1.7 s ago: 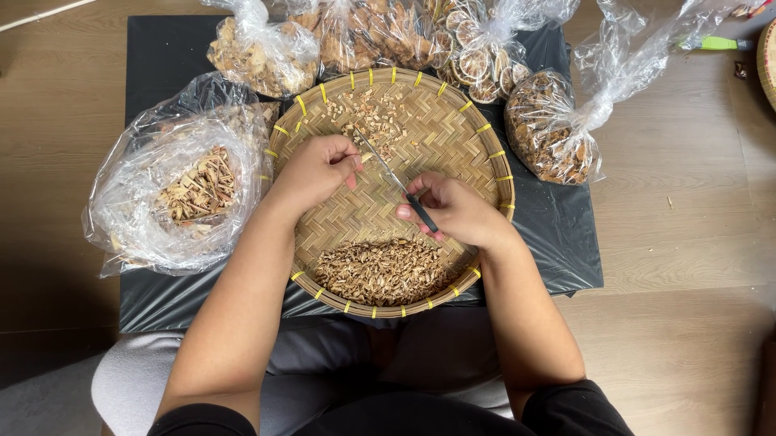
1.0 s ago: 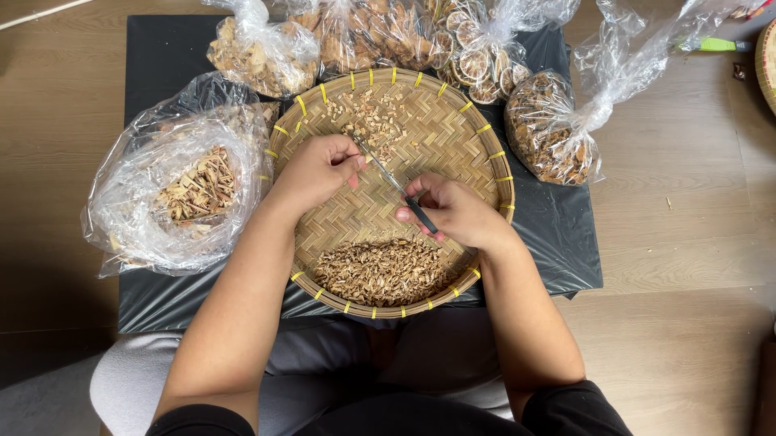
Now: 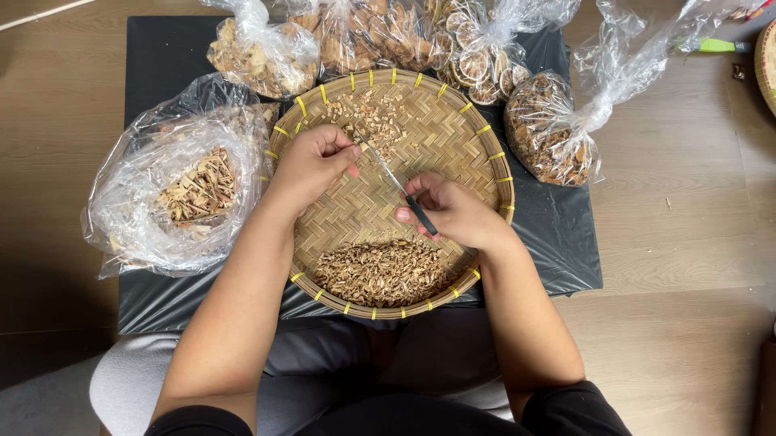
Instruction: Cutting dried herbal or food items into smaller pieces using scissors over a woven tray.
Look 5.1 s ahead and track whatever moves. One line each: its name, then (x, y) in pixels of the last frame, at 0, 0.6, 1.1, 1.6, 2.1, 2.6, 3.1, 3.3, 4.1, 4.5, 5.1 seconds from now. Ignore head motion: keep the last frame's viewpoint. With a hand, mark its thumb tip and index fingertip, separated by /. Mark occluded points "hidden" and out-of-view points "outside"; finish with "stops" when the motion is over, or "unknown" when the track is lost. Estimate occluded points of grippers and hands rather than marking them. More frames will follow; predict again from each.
left hand: (353, 155)/(356, 157) (361, 164)/(361, 166) (356, 167)/(362, 168) (354, 169)/(360, 173) (355, 162)/(362, 167) (357, 163)/(363, 166) (356, 164)/(362, 166) (354, 165)/(360, 169) (351, 148)/(356, 152) (356, 159)/(359, 164) (357, 165)/(359, 170)

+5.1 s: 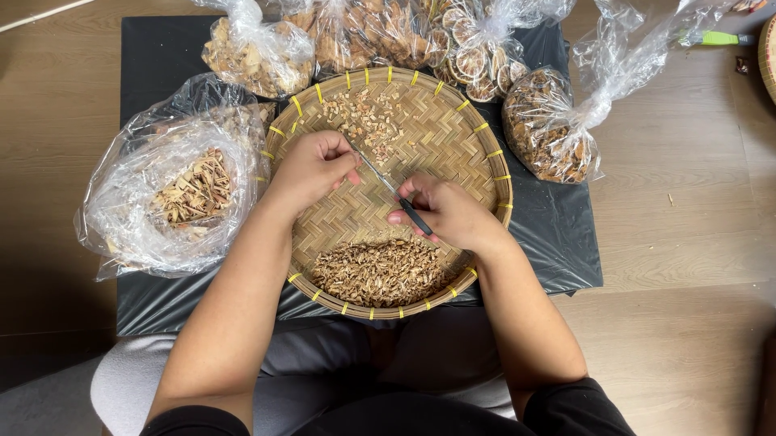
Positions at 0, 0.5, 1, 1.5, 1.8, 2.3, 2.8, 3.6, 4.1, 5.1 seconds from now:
black-handled scissors: (392, 189) (402, 169) (399, 158) (404, 153) (408, 152) (410, 154) (405, 157) (395, 172) (411, 163) (416, 166)
left hand: (353, 164)/(355, 169) (346, 157)/(344, 149) (352, 167)/(354, 163) (357, 179)/(373, 177) (358, 181)/(382, 186) (352, 174)/(365, 173) (352, 146)/(373, 129) (165, 204)/(169, 195) (238, 225)/(224, 205) (207, 214)/(189, 219)
right hand: (393, 221)/(398, 203) (401, 198)/(409, 169) (402, 191)/(410, 161) (403, 186)/(413, 157) (407, 183)/(418, 158) (409, 187)/(420, 160) (406, 195)/(420, 162) (404, 210)/(409, 177) (414, 201)/(426, 173) (417, 202)/(429, 175)

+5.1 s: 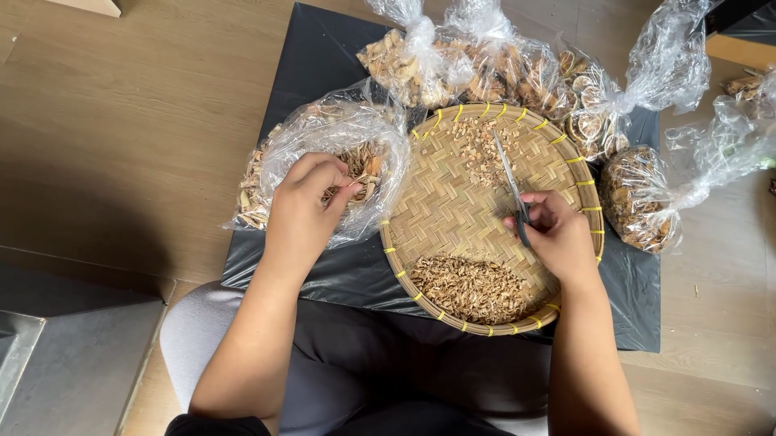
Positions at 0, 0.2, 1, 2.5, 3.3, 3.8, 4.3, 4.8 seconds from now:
pale dried herb slice: (358, 182) (359, 185) (345, 178) (481, 149) (485, 157) (485, 155) (484, 162) (480, 162)
left hand: (358, 187)/(347, 187) (361, 188)/(345, 190) (340, 179)/(343, 149) (478, 156)/(478, 145) (476, 157)/(479, 141) (480, 151)/(479, 137) (479, 162)/(477, 150) (476, 168)/(477, 156)
right hand: (509, 225)/(524, 203) (508, 225)/(523, 203) (510, 224)/(524, 202) (513, 216)/(528, 195) (516, 215)/(528, 194) (500, 233)/(509, 212) stops

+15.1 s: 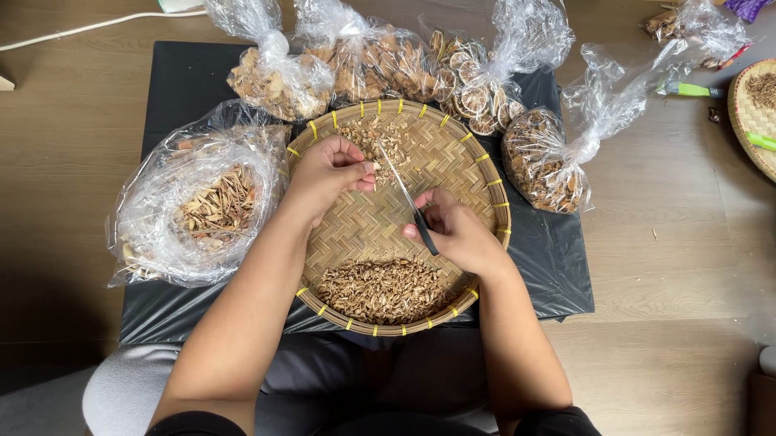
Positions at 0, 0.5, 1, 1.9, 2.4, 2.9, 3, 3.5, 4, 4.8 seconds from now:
left hand: (368, 166)/(360, 158) (375, 172)/(366, 163) (372, 175)/(365, 165) (372, 168)/(363, 160) (371, 169)/(372, 169) (371, 173)/(372, 173) (370, 173)/(372, 173) (369, 174)/(371, 175) (368, 174)/(365, 169) (366, 188)/(366, 183)

